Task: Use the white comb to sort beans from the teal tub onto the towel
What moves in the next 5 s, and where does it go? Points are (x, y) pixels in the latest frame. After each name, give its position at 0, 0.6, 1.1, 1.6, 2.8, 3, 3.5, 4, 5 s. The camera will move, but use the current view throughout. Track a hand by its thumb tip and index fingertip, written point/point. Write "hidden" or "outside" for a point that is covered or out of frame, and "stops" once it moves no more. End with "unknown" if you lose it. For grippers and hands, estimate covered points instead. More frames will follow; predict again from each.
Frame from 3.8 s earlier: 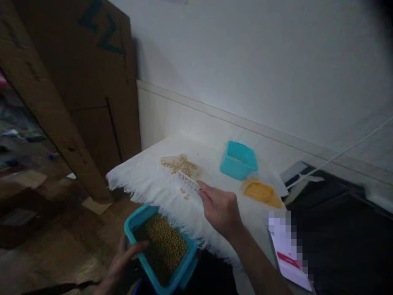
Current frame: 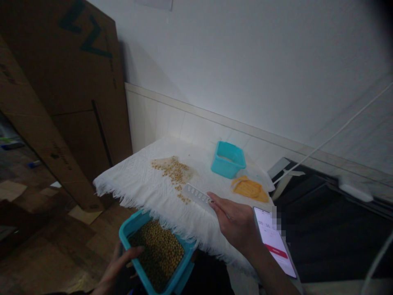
white plastic comb: (198, 196) (193, 200) (191, 200) (190, 201) (197, 212) (195, 215) (189, 224) (191, 207) (187, 206)
right hand: (215, 201)/(204, 195) (212, 205)/(199, 199) (211, 205)/(198, 200) (210, 206)/(197, 201) (220, 222)/(203, 214) (220, 225)/(202, 215) (215, 233)/(195, 221) (213, 218)/(198, 211) (210, 214)/(196, 209)

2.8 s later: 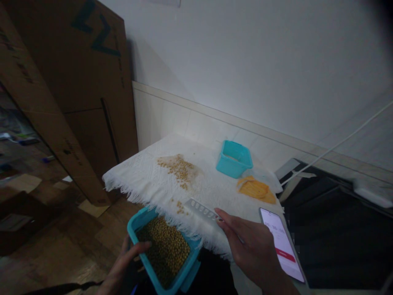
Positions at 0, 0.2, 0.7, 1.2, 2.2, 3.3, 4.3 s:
white plastic comb: (202, 210) (201, 213) (194, 221) (197, 204) (193, 204) (196, 196) (182, 209)
right hand: (226, 221)/(208, 212) (225, 224)/(207, 213) (221, 231)/(200, 218) (219, 216)/(204, 209) (215, 213)/(202, 206) (215, 204)/(200, 198) (203, 216)/(186, 209)

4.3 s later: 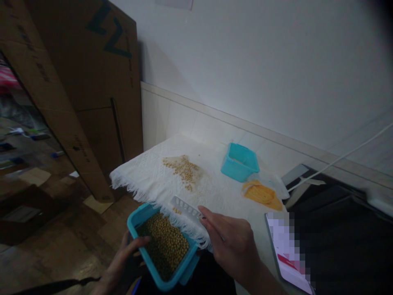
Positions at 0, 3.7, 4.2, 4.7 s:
white plastic comb: (187, 210) (200, 187) (192, 187) (186, 194)
right hand: (208, 219)/(192, 210) (214, 196)/(204, 187) (206, 198)/(196, 188) (204, 199)/(189, 191)

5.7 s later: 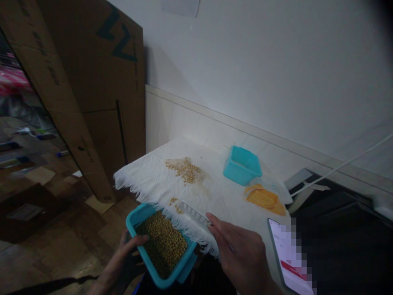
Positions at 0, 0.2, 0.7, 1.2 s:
white plastic comb: (196, 216) (191, 221) (194, 203) (194, 206)
right hand: (218, 226)/(201, 218) (216, 232)/(199, 223) (214, 211)/(201, 205) (213, 214)/(197, 207)

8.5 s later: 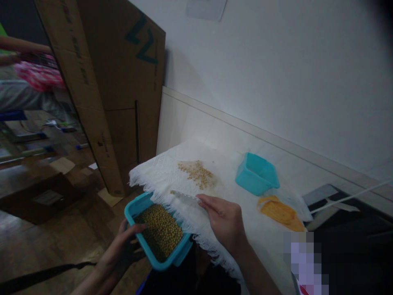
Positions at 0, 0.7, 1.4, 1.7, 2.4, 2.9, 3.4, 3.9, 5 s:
white plastic comb: (185, 198) (189, 188) (186, 182) (185, 184) (188, 187) (191, 188) (193, 204) (191, 205) (182, 189)
right hand: (203, 202)/(192, 198) (202, 189)/(199, 184) (197, 178)/(196, 173) (195, 178)/(194, 175) (199, 179)/(199, 176) (202, 182)/(202, 179) (208, 197)/(203, 195) (210, 207)/(198, 204) (200, 193)/(188, 189)

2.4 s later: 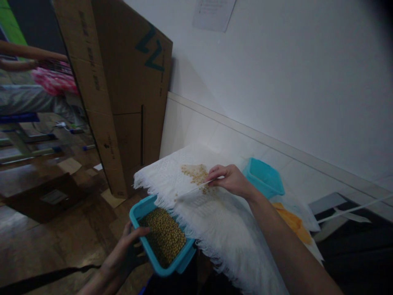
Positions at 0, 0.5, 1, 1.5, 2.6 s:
white plastic comb: (192, 191) (195, 193) (198, 209) (196, 210) (187, 194)
right hand: (204, 184)/(204, 181) (206, 187)/(207, 183) (213, 202)/(208, 200) (215, 212)/(203, 209) (205, 198)/(193, 194)

